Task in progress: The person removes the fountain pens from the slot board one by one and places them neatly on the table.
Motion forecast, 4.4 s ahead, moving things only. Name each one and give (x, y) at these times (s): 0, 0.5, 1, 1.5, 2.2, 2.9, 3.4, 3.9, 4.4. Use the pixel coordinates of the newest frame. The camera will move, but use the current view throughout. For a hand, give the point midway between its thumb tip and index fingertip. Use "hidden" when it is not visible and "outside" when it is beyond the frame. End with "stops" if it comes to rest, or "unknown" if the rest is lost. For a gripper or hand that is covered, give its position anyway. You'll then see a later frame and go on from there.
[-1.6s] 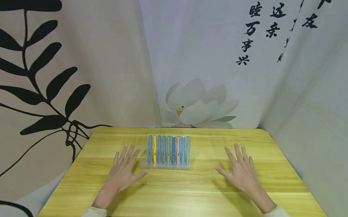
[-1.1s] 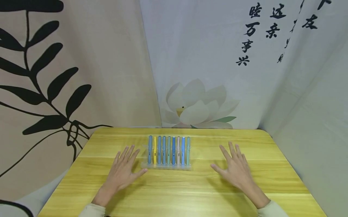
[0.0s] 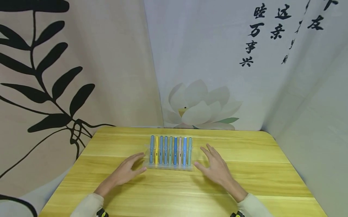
teal green fountain pen: (190, 152) (190, 152) (190, 152) (190, 152) (190, 152) (191, 147) (198, 146) (207, 148) (212, 151)
right hand: (195, 154) (190, 154) (186, 153) (186, 153) (186, 153) (188, 147) (195, 147) (204, 148) (209, 151)

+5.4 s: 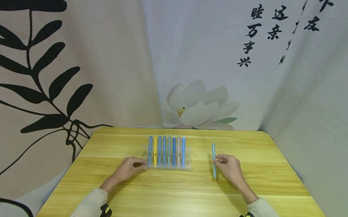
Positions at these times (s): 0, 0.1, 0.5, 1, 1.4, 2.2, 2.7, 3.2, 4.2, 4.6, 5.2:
teal green fountain pen: (214, 160) (214, 161) (214, 164) (213, 166) (213, 168) (211, 169) stops
right hand: (211, 159) (211, 160) (210, 162) (210, 164) (210, 165) (209, 165) (208, 157) (196, 151) (181, 154) stops

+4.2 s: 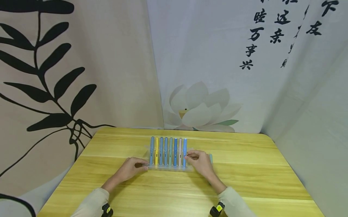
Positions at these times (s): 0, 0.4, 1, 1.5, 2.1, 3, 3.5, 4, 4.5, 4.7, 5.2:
light blue fountain pen: (185, 153) (185, 153) (185, 153) (185, 150) (191, 150) (208, 152) (215, 156) (218, 161) (219, 165) (219, 166) (219, 168)
right hand: (182, 155) (181, 157) (181, 157) (181, 153) (187, 153) (204, 154) (210, 158) (214, 163) (215, 167) stops

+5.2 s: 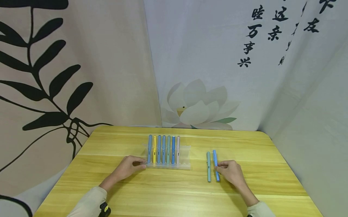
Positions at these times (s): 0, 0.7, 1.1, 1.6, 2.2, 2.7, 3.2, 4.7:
right hand: (213, 167) (212, 167) (212, 167) (209, 159) (193, 152) (181, 152) (175, 154) (175, 151)

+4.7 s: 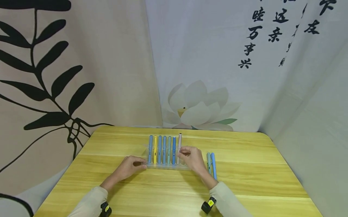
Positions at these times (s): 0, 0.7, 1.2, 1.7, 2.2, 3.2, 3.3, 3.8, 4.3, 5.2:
pale pink fountain pen: (179, 148) (190, 147) (202, 148) (214, 150) (221, 155) (221, 165) (221, 166) (220, 167) (218, 167) (218, 169)
right hand: (175, 151) (185, 150) (198, 151) (209, 153) (216, 157) (217, 166) (217, 167) (217, 169) (217, 169) (203, 155)

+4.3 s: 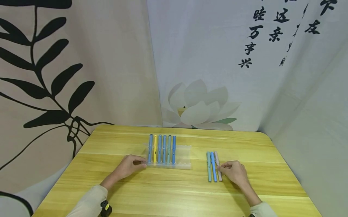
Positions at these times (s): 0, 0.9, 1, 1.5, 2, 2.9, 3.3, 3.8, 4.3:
right hand: (216, 168) (202, 154) (199, 154) (184, 154) (174, 154) (170, 155) (170, 154) (171, 150) (175, 151)

